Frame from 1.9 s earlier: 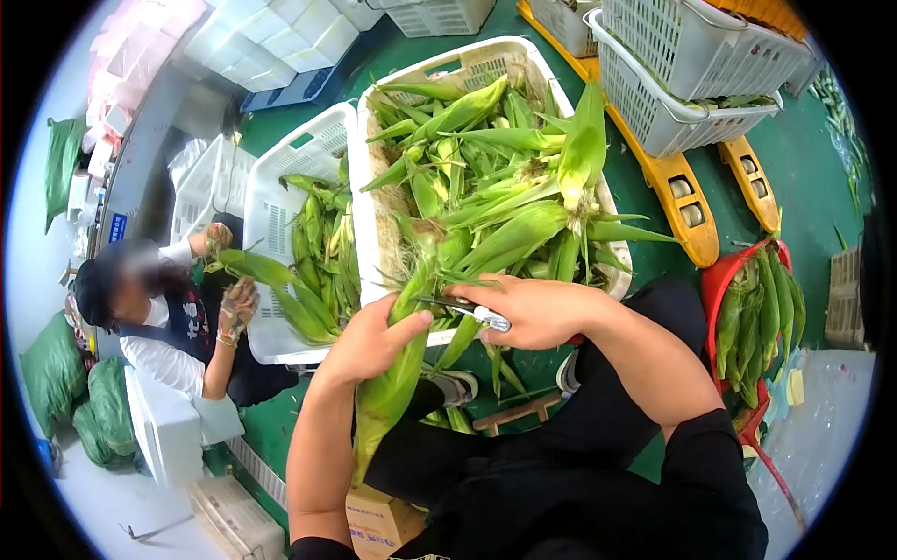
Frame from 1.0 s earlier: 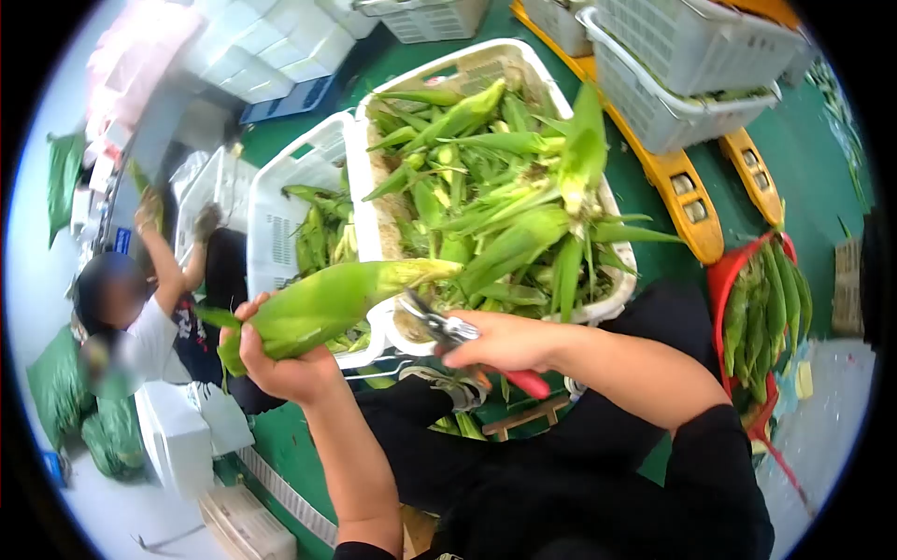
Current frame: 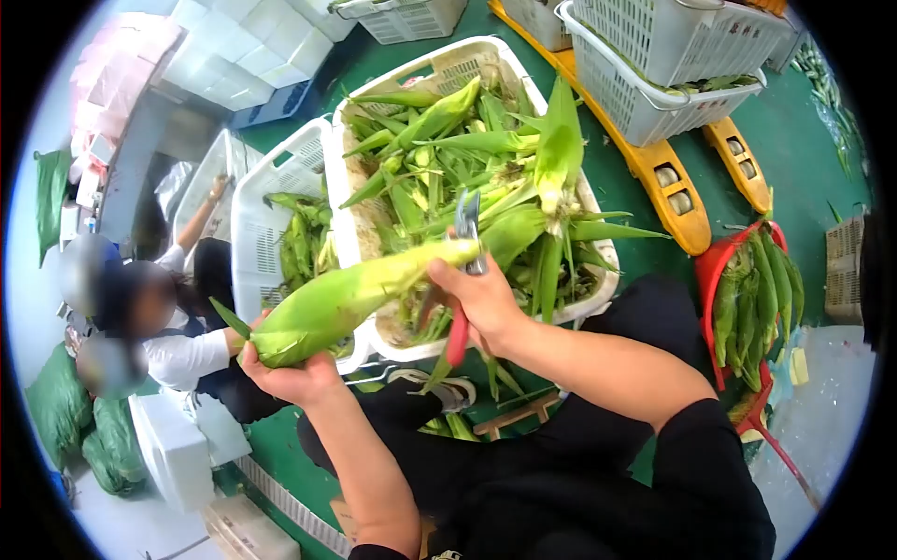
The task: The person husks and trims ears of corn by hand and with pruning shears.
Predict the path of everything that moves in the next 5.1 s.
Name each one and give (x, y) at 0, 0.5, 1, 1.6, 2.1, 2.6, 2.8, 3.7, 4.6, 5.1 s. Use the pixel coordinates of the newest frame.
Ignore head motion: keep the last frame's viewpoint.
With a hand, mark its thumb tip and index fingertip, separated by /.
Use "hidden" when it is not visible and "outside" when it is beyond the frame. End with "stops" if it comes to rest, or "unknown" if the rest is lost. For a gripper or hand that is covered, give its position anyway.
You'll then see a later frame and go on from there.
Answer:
red-handled pruning shears: (467, 252) (457, 253) (396, 299) (567, 155) (496, 195) (488, 208) (504, 194) (466, 269) (444, 293) (467, 215)
ear of corn: (336, 305) (386, 309) (394, 404) (227, 469) (343, 458) hidden hidden hidden hidden hidden
ear of corn: hidden hidden hidden hidden (395, 286) (434, 250) (420, 251) (402, 257) (368, 266) (426, 281)
corn stalk end with husk: hidden hidden (470, 332) (422, 256) (402, 241) (402, 241) (402, 241) hidden hidden hidden
left hand: (249, 345)/(257, 314) (300, 316)/(360, 280) (359, 330)/(388, 294) (203, 468)/(190, 450) (339, 463)/(315, 462) (441, 267)/(418, 264) (431, 274)/(399, 257) (412, 304)/(370, 268) (385, 312)/(348, 274) (463, 331)/(393, 273)
right hand: (429, 270)/(437, 240) (456, 237)/(425, 245) (418, 289)/(379, 287) (523, 156)/(554, 115) (463, 217)/(483, 169) (452, 231)/(470, 177) (466, 215)/(486, 161) (472, 293)/(460, 255) (452, 312)/(443, 285) (421, 227)/(445, 200)

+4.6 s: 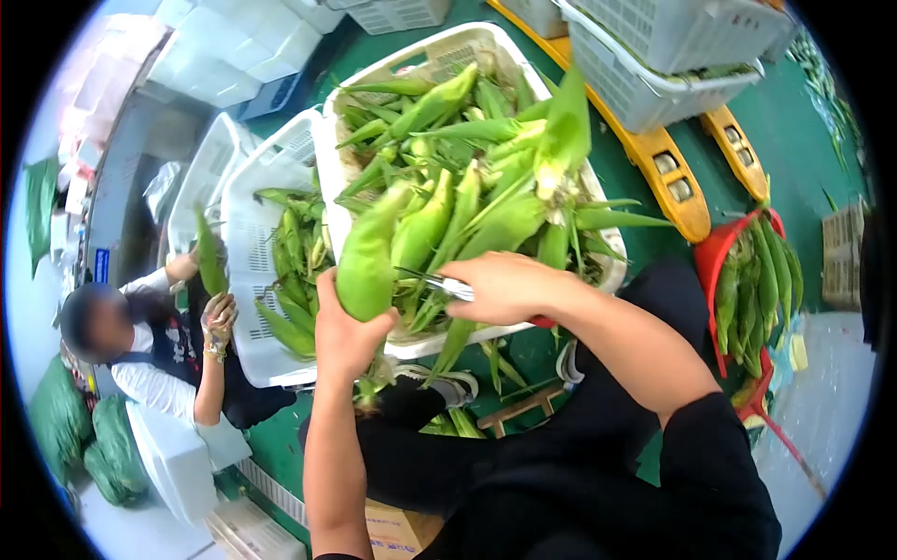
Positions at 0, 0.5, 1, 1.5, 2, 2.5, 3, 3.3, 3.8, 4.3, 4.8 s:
red-handled pruning shears: (451, 287) (480, 203) (500, 223) (566, 161) (425, 346) (417, 325) (428, 308) (446, 299) (441, 255) (420, 331) (433, 312)
ear of corn: (370, 260) (438, 276) (429, 285) (305, 324) (269, 360) (292, 346) (315, 331) (299, 324) (348, 327) (293, 347) (314, 343)
corn stalk end with husk: hidden hidden (473, 230) (511, 131) hidden hidden hidden hidden hidden hidden hidden
left hand: (389, 309)/(348, 269) (474, 327)/(398, 267) (486, 331)/(408, 277) (273, 354)/(280, 301) (239, 392)/(242, 345) (265, 372)/(268, 318) (278, 349)/(287, 308) (251, 362)/(261, 314) (292, 350)/(309, 307) (249, 383)/(257, 323) (271, 370)/(273, 335)
right hand: (461, 306)/(449, 279) (432, 217)/(454, 187) (488, 186)/(453, 210) (585, 101)/(570, 100) (413, 381)/(406, 344) (402, 351)/(400, 310) (407, 328)/(403, 311) (415, 326)/(417, 282) (407, 286)/(413, 242) (420, 353)/(397, 292) (407, 328)/(418, 302)

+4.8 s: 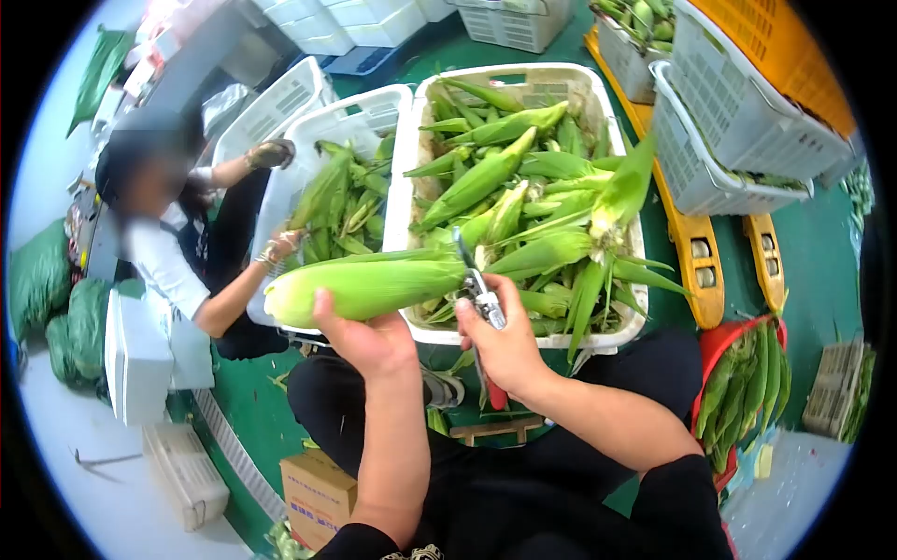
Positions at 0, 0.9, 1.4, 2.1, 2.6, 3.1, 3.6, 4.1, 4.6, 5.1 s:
red-handled pruning shears: (484, 298) (502, 292) (509, 290) (628, 206) (665, 210) (605, 229) (523, 304) (525, 300) (483, 314) (481, 282)
ear of corn: (364, 287) (315, 437) (322, 448) hidden hidden hidden hidden hidden hidden hidden
ear of corn: (476, 182) (476, 182) (476, 182) (488, 172) (479, 174) (382, 230) (434, 343) (431, 362) (351, 255) (391, 254)
left hand: (315, 295)/(322, 267) (327, 441)/(311, 431) (327, 456)/(313, 452) (473, 185)/(466, 217) (440, 167)/(459, 183) (354, 203)/(398, 177) (460, 276)/(470, 268) (468, 295)/(478, 291) (292, 254)/(282, 237) (325, 248)/(322, 240)
right hand: (458, 302)/(469, 286) (496, 290)/(491, 280) (498, 281)/(489, 277) (631, 210)/(607, 196) (657, 224)/(632, 196) (582, 246)/(596, 184) (517, 324)/(504, 275) (522, 322)/(513, 289) (479, 342)/(471, 320) (465, 295)/(461, 279)

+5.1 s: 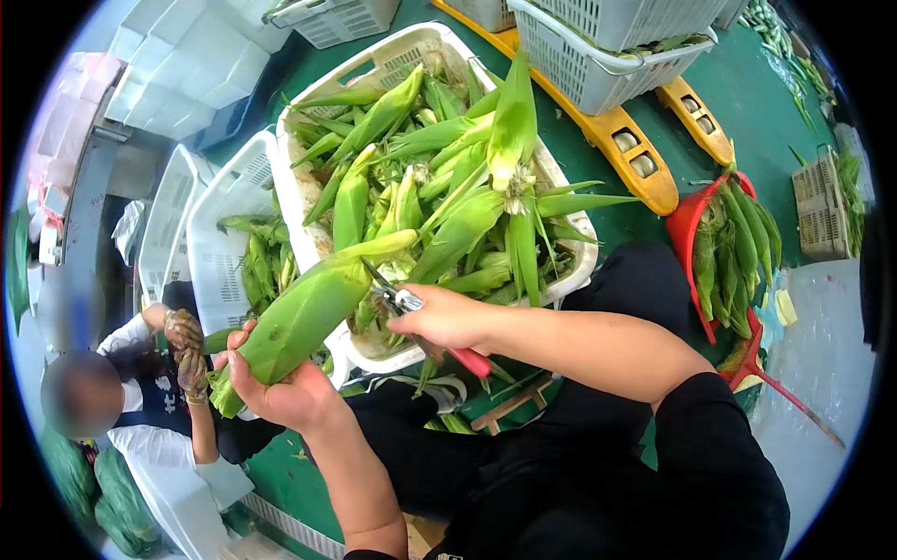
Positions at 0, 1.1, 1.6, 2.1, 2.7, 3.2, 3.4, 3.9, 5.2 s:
red-handled pruning shears: (401, 300) (423, 204) (410, 282) (366, 227) (495, 148) (482, 170) (465, 174) (478, 179) (400, 302)
ear of corn: (301, 319) (311, 315) (359, 353) (378, 406) (324, 471) hidden hidden hidden hidden
ear of corn: (352, 203) (352, 203) (352, 203) (352, 203) (352, 203) (352, 203) (343, 199) (311, 220) (267, 352)
corn stalk end with husk: hidden hidden (435, 294) (453, 250) (421, 167) (383, 205) (383, 205) (383, 205) hidden
left hand: (231, 356)/(227, 348) (241, 347)/(258, 326) (276, 280)/(328, 246) (328, 383)/(381, 321) (346, 474)/(319, 471) (281, 304)/(278, 290) (365, 216)/(338, 213) (322, 221)/(305, 205) (271, 376)/(257, 320)
right hand: (389, 324)/(382, 305) (411, 221)/(393, 196) (390, 299)/(384, 307) (416, 209)/(346, 235) (487, 141)/(485, 129) (508, 154)/(471, 151) (502, 171)/(466, 150) (489, 183)/(468, 168) (385, 333)/(382, 296)

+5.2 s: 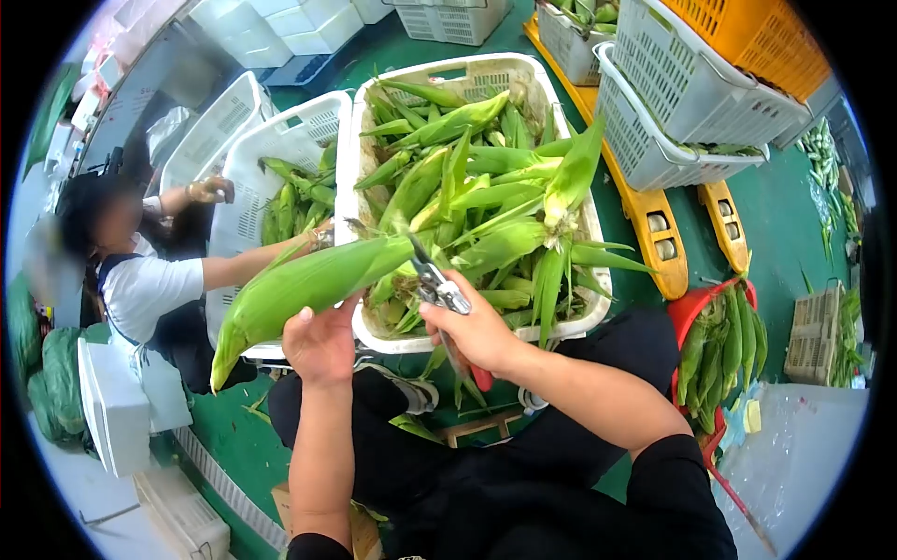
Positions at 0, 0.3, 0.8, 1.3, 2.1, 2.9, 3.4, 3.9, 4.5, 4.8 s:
red-handled pruning shears: (442, 288) (444, 309) (427, 291) (477, 305) (466, 299) (482, 271) (503, 237) (587, 178) (384, 304) (391, 316)
ear of corn: (306, 287) (289, 288) (313, 282) (294, 265) (391, 299) (367, 308) (435, 316) (312, 283) (284, 329) (315, 348)
corn stalk end with husk: hidden hidden hidden hidden hidden hidden (491, 262) (505, 198) (465, 248) (465, 248)
left hand: (301, 311)/(300, 255) (255, 313)/(278, 262) (276, 297)/(303, 260) (334, 290)/(281, 261) (412, 333)/(382, 275) (383, 352)/(366, 284) (479, 349)/(442, 279) (295, 303)/(319, 258) (286, 359)/(283, 276) (312, 374)/(304, 298)
right hand: (422, 310)/(424, 278) (440, 333)/(430, 277) (424, 301)/(420, 253) (484, 326)/(470, 277) (485, 321)/(462, 266) (452, 306)/(456, 251) (518, 202)/(472, 212) (536, 183)/(592, 140) (357, 349)/(364, 267) (373, 353)/(375, 291)

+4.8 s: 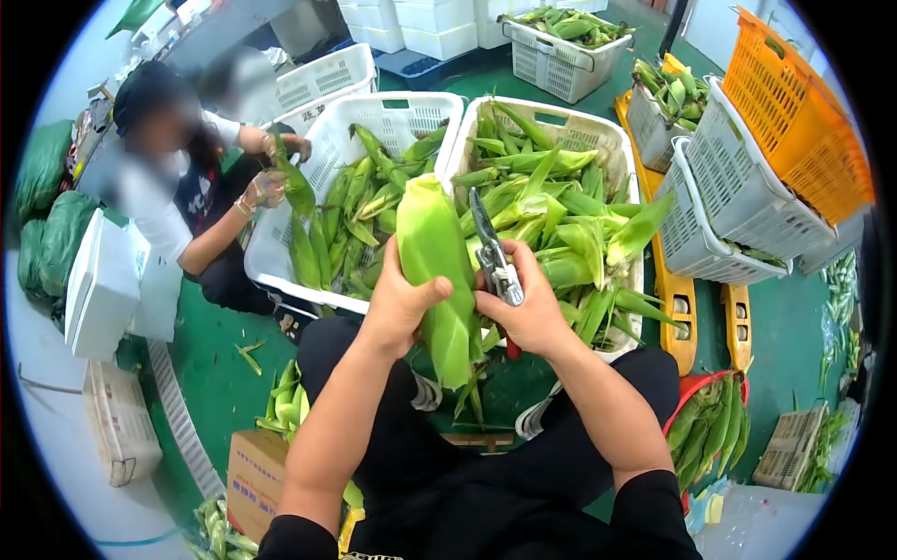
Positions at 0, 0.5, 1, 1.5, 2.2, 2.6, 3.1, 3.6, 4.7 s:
red-handled pruning shears: (499, 273) (605, 226) (608, 258) (618, 237) (656, 232) (644, 232) (571, 272) (563, 281) (584, 269)
ear of corn: (436, 269) (289, 289) (278, 420) hidden hidden hidden hidden hidden hidden
ear of corn: (481, 211) (481, 211) (481, 211) (481, 211) (496, 192) (511, 165) (481, 227) (472, 281) (476, 245)
green husk leaf: hidden (569, 187) (513, 245) stops
left hand: (448, 279)/(427, 231) (306, 310)/(287, 246) (295, 425)/(266, 420) (261, 343)/(252, 329) (489, 203)/(479, 204) (519, 172)/(500, 171) (484, 243)/(490, 223) (468, 253)/(494, 286) (464, 222)/(505, 241)
right hand: (473, 298)/(489, 250) (585, 226)/(615, 197) (601, 237)/(604, 231) (637, 231)/(624, 222) (666, 240)/(655, 222) (651, 243)/(640, 220) (560, 290)/(562, 238) (558, 296)/(555, 253) (564, 282)/(573, 253)

